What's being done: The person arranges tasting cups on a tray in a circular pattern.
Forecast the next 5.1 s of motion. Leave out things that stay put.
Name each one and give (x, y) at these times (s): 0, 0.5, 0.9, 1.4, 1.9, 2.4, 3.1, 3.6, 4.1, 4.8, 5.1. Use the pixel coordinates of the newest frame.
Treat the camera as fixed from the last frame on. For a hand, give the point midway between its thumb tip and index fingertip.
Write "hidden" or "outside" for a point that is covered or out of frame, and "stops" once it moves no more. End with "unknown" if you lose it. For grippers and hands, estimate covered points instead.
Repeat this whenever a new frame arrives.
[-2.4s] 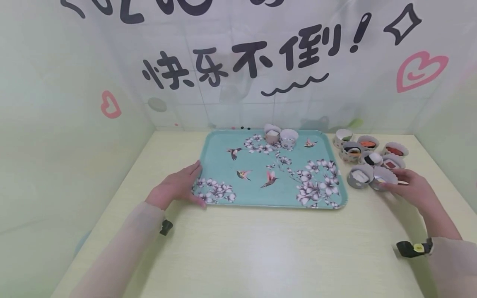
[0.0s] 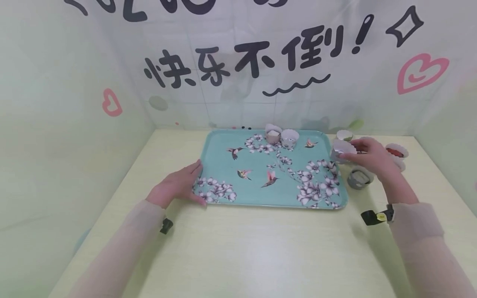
paper cup with pale yellow sushi: (343, 151) (332, 151) (324, 150) (316, 148) (310, 148) (304, 148) stops
right hand: (337, 149) (326, 148) (319, 147) (311, 145) (305, 145) (300, 146) (299, 147) (299, 147) (302, 145) (310, 145) (316, 147)

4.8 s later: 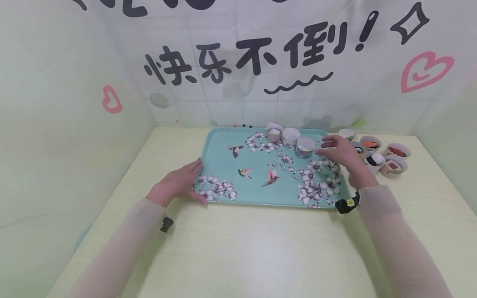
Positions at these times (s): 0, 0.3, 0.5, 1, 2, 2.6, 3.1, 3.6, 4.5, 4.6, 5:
paper cup with white sushi: (364, 175) (364, 175) (364, 175) (364, 175) (364, 175) (364, 175) (366, 175) (362, 175) (356, 165) (353, 164) (340, 161)
right hand: (311, 144) (318, 146) (325, 147) (345, 154) (367, 170) (364, 174) (360, 174) (358, 173) (351, 162) (349, 161) (336, 159)

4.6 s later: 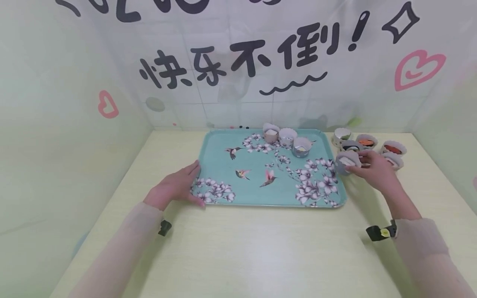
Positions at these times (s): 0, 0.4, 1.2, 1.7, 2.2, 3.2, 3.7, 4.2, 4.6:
paper cup with white sushi: (347, 163) (335, 161) (317, 161) (312, 161) (309, 161) stops
right hand: (345, 160) (332, 158) (315, 157) (309, 158) (306, 159) (304, 157) (308, 157) (319, 156) (331, 157)

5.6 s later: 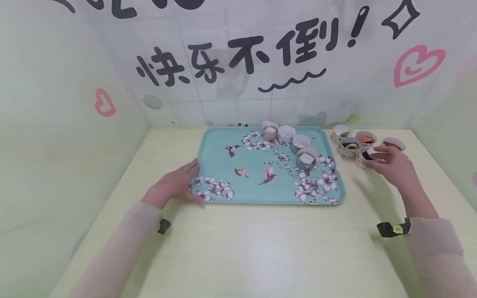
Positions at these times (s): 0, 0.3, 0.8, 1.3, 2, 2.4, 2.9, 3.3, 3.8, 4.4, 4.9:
paper cup with red-centered square sushi: (388, 161) (388, 161) (388, 161) (388, 161) (390, 161) (391, 163) (393, 168) (392, 170) (378, 171) (353, 173) (329, 173)
right hand: (361, 154) (371, 153) (388, 149) (395, 151) (387, 158) (388, 160) (392, 164) (390, 166) (373, 170) (345, 171) (320, 171)

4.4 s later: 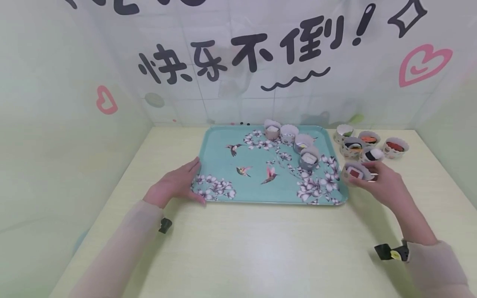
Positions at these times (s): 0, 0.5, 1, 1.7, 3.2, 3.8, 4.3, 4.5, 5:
paper cup with red-centered square sushi: (356, 174) (332, 173) (315, 174) (304, 175) stops
right hand: (348, 172) (323, 171) (306, 174) (299, 174) (324, 165) (347, 159) (367, 153) (371, 150) (367, 153)

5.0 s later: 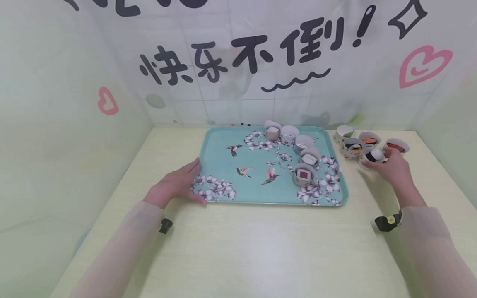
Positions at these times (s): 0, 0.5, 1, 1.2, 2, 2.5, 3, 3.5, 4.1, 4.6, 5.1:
paper cup with seaweed-wrapped rice ball: (372, 159) (372, 158) (373, 160) (374, 160) (362, 153) (343, 150) (313, 151) (290, 154) (280, 168) (281, 173) (282, 174)
right hand: (367, 154) (368, 155) (371, 156) (371, 155) (354, 151) (334, 149) (306, 149) (283, 152) (274, 167) (276, 173) (283, 171)

